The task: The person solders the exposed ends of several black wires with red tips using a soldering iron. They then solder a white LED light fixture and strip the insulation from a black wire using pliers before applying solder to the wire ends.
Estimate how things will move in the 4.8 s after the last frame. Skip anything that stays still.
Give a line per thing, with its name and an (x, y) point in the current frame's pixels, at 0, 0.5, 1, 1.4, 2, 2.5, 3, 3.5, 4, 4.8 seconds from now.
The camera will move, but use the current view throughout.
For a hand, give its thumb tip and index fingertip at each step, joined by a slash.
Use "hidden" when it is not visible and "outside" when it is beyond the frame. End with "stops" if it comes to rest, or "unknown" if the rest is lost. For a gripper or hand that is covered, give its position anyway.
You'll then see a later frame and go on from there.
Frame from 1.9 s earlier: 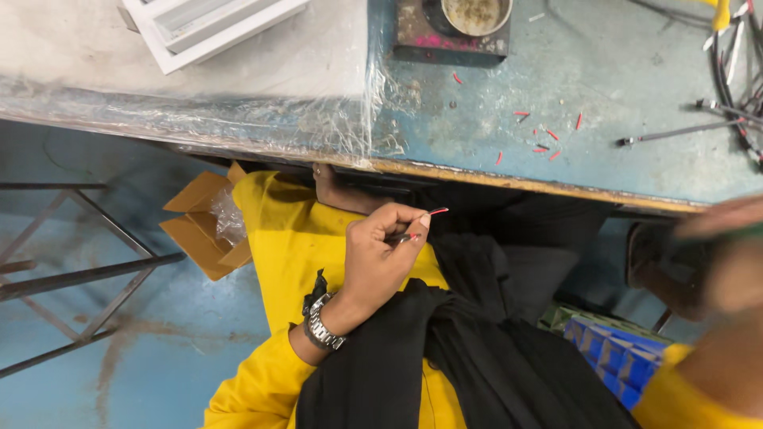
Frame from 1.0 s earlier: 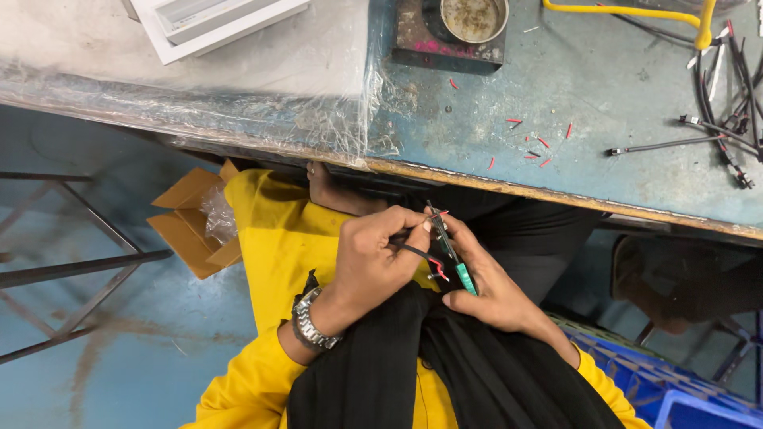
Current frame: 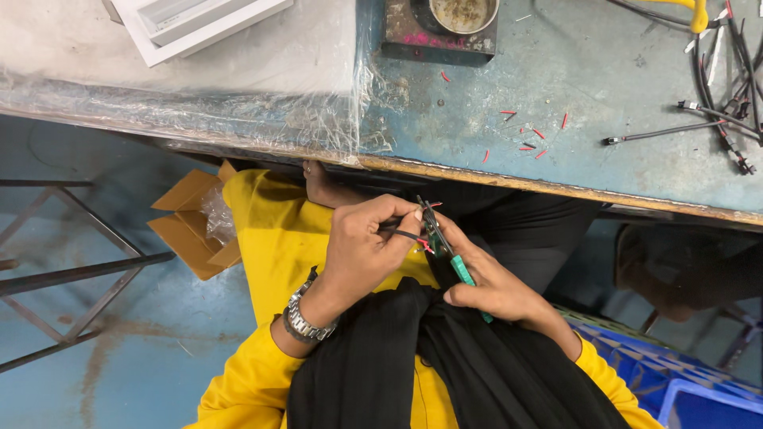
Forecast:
black wire with red tips: (405, 235) (431, 209) (470, 204) (470, 193) (471, 202) (486, 189) (493, 167) (497, 160) (502, 150) (451, 170)
green-handled wire stripper pliers: (448, 250) (470, 238) (497, 244) (498, 244) (500, 245) (506, 234) (513, 222) (515, 217) (517, 209) (489, 239)
left hand: (417, 213)/(418, 210) (447, 199)/(448, 194) (485, 195)/(481, 194) (467, 198)/(483, 194) (480, 201)/(481, 196) (494, 188)/(494, 183) (499, 173)/(498, 171) (504, 166)/(501, 165) (509, 160)/(510, 159) (442, 179)/(452, 159)
right hand: (452, 299)/(428, 214) (466, 290)/(454, 193) (487, 291)/(483, 194) (494, 290)/(477, 202) (496, 291)/(476, 200) (501, 280)/(484, 192) (509, 268)/(493, 179) (509, 261)/(495, 173) (518, 256)/(501, 168) (484, 273)/(471, 199)

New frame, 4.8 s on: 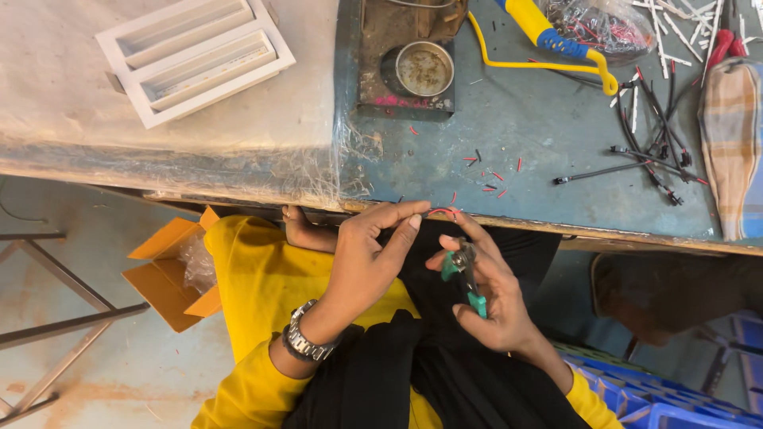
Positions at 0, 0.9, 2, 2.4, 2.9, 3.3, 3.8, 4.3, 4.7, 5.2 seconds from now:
black wire with red tips: (424, 213) (404, 242) (394, 245) (397, 252) (400, 249) (396, 255) (395, 252) (394, 251) (396, 253) (389, 245)
green-handled wire stripper pliers: (464, 274) (496, 248) (442, 279) (443, 277) (445, 278) (443, 281) (443, 279) (441, 279) (443, 282) (462, 270)
left hand: (417, 222)/(425, 204) (424, 243)/(426, 238) (407, 240)/(411, 236) (415, 247)/(415, 244) (403, 255)/(418, 245) (415, 251)/(420, 248) (414, 251)/(418, 245) (415, 253)/(419, 253) (416, 253)/(420, 255) (402, 247)/(400, 241)
right hand: (462, 307)/(445, 238) (522, 301)/(449, 231) (445, 324)/(415, 252) (443, 322)/(417, 248) (450, 320)/(413, 261) (451, 325)/(416, 261) (450, 324)/(418, 257) (450, 324)/(418, 262) (451, 328)/(416, 265) (467, 319)/(429, 241)

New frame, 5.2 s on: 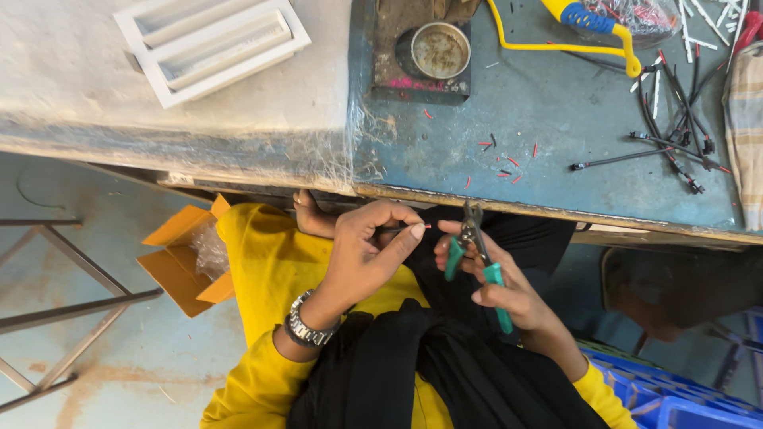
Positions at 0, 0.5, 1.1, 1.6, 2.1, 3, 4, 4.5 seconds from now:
black wire with red tips: (403, 228) (388, 207) (409, 215) (401, 220) (377, 217) (398, 235) (395, 230) (389, 229)
green-handled wire stripper pliers: (476, 254) (461, 247) (490, 240) (483, 256) (483, 259) (439, 266) stops
left hand: (416, 229)/(414, 224) (394, 214)/(395, 209) (411, 224)/(430, 232) (415, 227)/(412, 230) (402, 217)/(399, 215) (420, 232)/(422, 223) (423, 233)/(426, 225) (421, 232)/(424, 230)
right hand: (480, 302)/(442, 226) (468, 298)/(428, 223) (486, 295)/(456, 211) (479, 312)/(446, 232) (473, 311)/(438, 230) (437, 298)/(421, 252) (435, 290)/(424, 261) (434, 299)/(420, 270)

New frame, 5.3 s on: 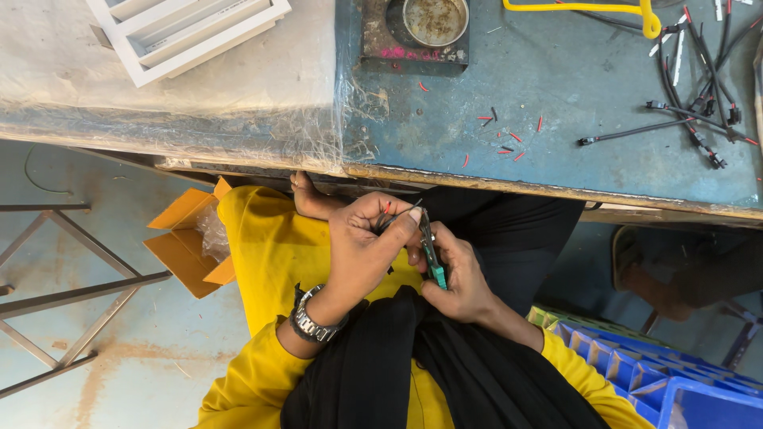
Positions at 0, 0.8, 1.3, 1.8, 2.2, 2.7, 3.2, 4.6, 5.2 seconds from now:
black wire with red tips: (387, 218) (258, 246) (388, 227) (418, 259) (423, 263) (420, 268) (426, 279) (396, 213) (392, 217)
green-handled wire stripper pliers: (432, 254) (629, 262) (460, 260) (445, 263) (446, 264) (448, 265) (454, 268) (473, 245) (480, 260)
left hand: (411, 215)/(414, 218) (366, 222)/(378, 222) (413, 221)/(413, 222) (423, 230)/(421, 221) (426, 234)/(424, 226) (426, 235)/(424, 227) (432, 240)/(429, 235) (408, 211)/(410, 209) (414, 213)/(414, 205)
right hand: (428, 281)/(413, 245) (567, 266)/(590, 230) (469, 309)/(432, 251) (447, 304)/(419, 246) (445, 300)/(425, 248) (447, 301)/(427, 257) (456, 304)/(446, 262) (478, 294)/(442, 234) (467, 290)/(451, 238)

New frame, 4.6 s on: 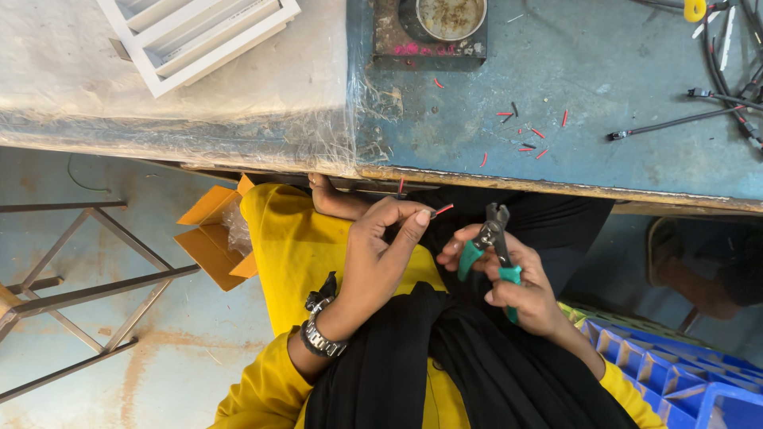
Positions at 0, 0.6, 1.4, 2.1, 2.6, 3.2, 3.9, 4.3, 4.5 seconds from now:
black wire with red tips: (411, 218) (408, 222) (401, 229) (405, 237) (403, 237) (424, 241) (390, 235) (402, 221) (410, 226)
green-handled wire stripper pliers: (494, 248) (498, 266) (447, 252) (451, 255) (451, 253) (474, 286) (456, 267) stops
left hand: (424, 216)/(427, 213) (431, 218)/(430, 209) (419, 223)/(418, 223) (429, 226)/(427, 219) (428, 224)/(427, 221) (420, 259)/(419, 254) (414, 227)/(413, 224) (424, 233)/(422, 223) (430, 240)/(428, 229)
right hand: (499, 299)/(461, 236) (487, 295)/(469, 244) (454, 290)/(426, 232) (451, 274)/(435, 247) (451, 275)/(440, 256) (485, 313)/(487, 261) (466, 312)/(432, 269) (458, 305)/(424, 260) (459, 300)/(429, 258)

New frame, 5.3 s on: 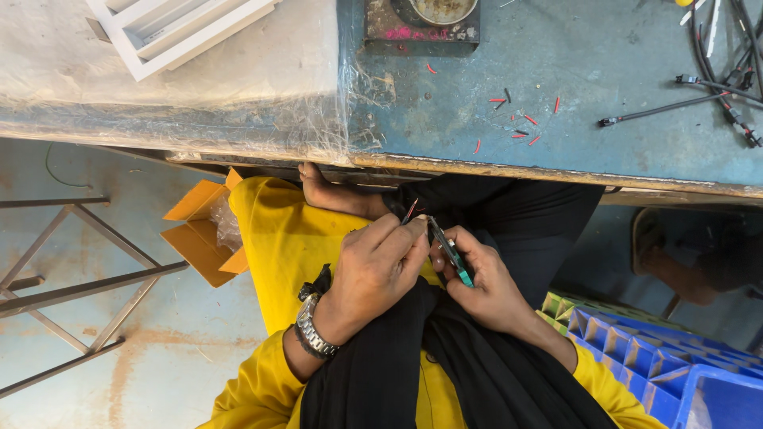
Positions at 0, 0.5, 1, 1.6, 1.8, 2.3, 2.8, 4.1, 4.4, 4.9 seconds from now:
black wire with red tips: (408, 216) (409, 219) (336, 247) (394, 215) (387, 204) (375, 215) (365, 214) (388, 200) stops
green-handled wire stripper pliers: (451, 254) (453, 253) (720, 257) (665, 100) (684, 62) (689, 77) stops
round metal flux tin: (444, 6) (444, 6) (444, 6) (444, 6) (444, 6) (444, 6) (452, 22) (438, 179) (438, 182) (437, 186)
left hand: (424, 232)/(424, 220) (426, 234)/(425, 227) (363, 230)/(357, 240) (401, 219)/(404, 208) (387, 217)/(383, 194) (372, 225)/(382, 214) (361, 225)/(367, 215) (397, 199)/(392, 198) stops
right hand: (453, 281)/(435, 253) (459, 280)/(446, 260) (682, 240)/(736, 182) (646, 132)/(683, 85) (663, 106)/(713, 60) (450, 42)/outside (444, 77)/outside (435, 201)/(466, 165) (435, 202)/(477, 175) (433, 205)/(501, 186)

